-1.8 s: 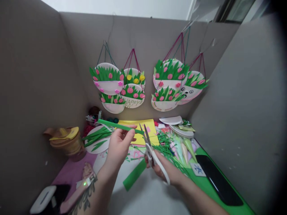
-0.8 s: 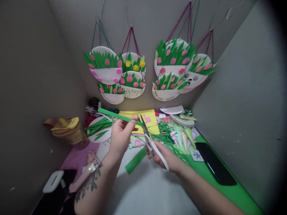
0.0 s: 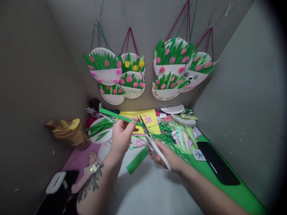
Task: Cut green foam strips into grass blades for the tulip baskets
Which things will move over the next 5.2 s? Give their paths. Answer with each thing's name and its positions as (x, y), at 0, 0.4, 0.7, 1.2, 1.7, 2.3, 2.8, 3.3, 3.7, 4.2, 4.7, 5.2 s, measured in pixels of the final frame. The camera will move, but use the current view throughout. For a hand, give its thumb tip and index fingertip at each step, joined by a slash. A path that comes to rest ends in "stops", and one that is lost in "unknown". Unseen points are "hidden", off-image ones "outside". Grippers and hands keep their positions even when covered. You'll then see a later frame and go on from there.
left hand: (136, 120)/(136, 120) (136, 119)/(133, 124) (136, 119)/(135, 123) (136, 119)/(134, 123) (136, 118)/(133, 124) (137, 119)/(134, 125) (137, 120)/(134, 124) (136, 120)/(133, 124) (135, 119)/(132, 124) (135, 119)/(133, 123) (136, 120)/(132, 125) (137, 120)/(133, 126)
right hand: (151, 159)/(149, 152) (151, 159)/(149, 152) (151, 160)/(149, 152) (154, 159)/(149, 152) (156, 157)/(150, 152) (159, 157)/(147, 153) (160, 157)/(147, 154) (158, 159)/(146, 151) (157, 157)/(145, 152) (155, 156)/(148, 152) (152, 159)/(149, 152) (153, 158)/(150, 151)

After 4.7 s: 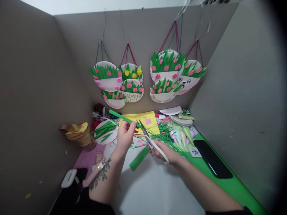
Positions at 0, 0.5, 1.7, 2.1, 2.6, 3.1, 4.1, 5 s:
narrow green foam strip: (126, 119) (126, 119) (128, 119) (128, 119) (129, 119) (130, 119) (135, 119) (136, 119)
left hand: (136, 121)/(133, 126) (137, 121)/(134, 127) (137, 122)/(135, 127) (137, 123)/(135, 128) (137, 123)/(135, 129) (137, 123)/(136, 129) (141, 126)/(140, 131) (142, 126)/(141, 131)
right hand: (150, 154)/(149, 149) (151, 153)/(149, 148) (155, 154)/(152, 150) (155, 154)/(152, 149) (155, 155)/(157, 151) stops

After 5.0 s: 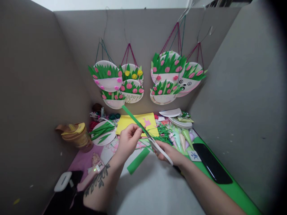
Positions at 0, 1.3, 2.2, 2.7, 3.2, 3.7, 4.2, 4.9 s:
narrow green foam strip: (136, 121) (138, 123) (140, 125) (140, 125) (140, 127) (142, 128) (142, 127) (144, 130)

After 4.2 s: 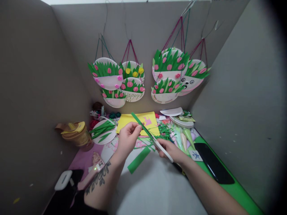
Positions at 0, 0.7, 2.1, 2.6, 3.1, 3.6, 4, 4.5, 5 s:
narrow green foam strip: (143, 127) (145, 129) (146, 132) (146, 134) (145, 135) (145, 137) (144, 139) stops
left hand: (142, 126)/(140, 130) (142, 127)/(141, 131) (143, 127)/(140, 132) (141, 126)/(139, 131) (141, 128)/(139, 132) (141, 130)/(139, 134) (141, 130)/(138, 135) stops

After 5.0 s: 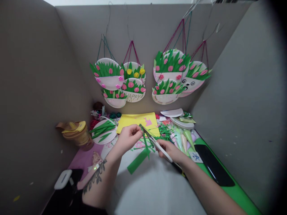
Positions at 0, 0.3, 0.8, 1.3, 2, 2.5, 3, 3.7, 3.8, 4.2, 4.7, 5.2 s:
white-handled scissors: (155, 142) (158, 137) (153, 156) stops
narrow green foam strip: (145, 140) (143, 136) (146, 133) (159, 148) (158, 142) (153, 142) (158, 139) (151, 132) (149, 131) (160, 134) (163, 136) (158, 137)
left hand: (143, 132)/(139, 137) (139, 126)/(136, 130) (141, 124)/(137, 127) (157, 136)/(155, 138) (158, 140)/(152, 143) (148, 129)/(146, 131) (161, 140)/(153, 142) (145, 125)/(139, 130) (142, 123)/(138, 129) (160, 142)/(160, 143) (163, 146)/(163, 147) (156, 138)/(153, 141)
right hand: (158, 156)/(159, 151) (161, 149)/(162, 145) (153, 155)/(149, 153) (159, 150)/(160, 156) (158, 144)/(162, 151) (157, 147)/(160, 153) (158, 144)/(159, 148) (162, 141)/(164, 143) (163, 140)/(164, 142) (160, 143)/(156, 138) (163, 143)/(159, 141) (165, 137)/(162, 137)

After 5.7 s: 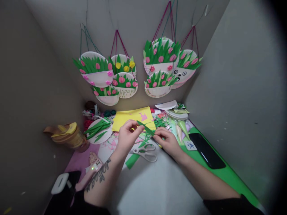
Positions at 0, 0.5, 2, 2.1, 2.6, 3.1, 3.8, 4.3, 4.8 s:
white-handled scissors: (142, 152) (142, 152) (142, 152) (142, 152) (142, 152) (142, 152) (140, 152) (166, 133) (167, 136)
narrow green foam strip: (148, 130) (149, 124) (125, 129) (115, 128) (101, 127) stops
wide green foam strip: (134, 158) (134, 158) (134, 158) (134, 158) (134, 158) (134, 158) (134, 158) (137, 154) (130, 147)
black and yellow utility knife: (161, 148) (161, 148) (161, 148) (161, 148) (165, 150) (166, 151) (170, 150) stops
left hand: (144, 127)/(141, 129) (155, 132)/(152, 138) (155, 148)/(158, 144) (154, 149)/(157, 138) (143, 142)/(147, 133) (127, 140)/(129, 140) (132, 161)/(130, 159) (133, 161)/(131, 157) (125, 149)/(125, 147)
right hand: (153, 135)/(155, 139) (155, 134)/(155, 136) (131, 126)/(133, 129) (125, 124)/(127, 127) (113, 115)/(114, 118) (163, 148)/(162, 142) (149, 155)/(148, 149) (169, 136)/(170, 133) (145, 160)/(140, 149)

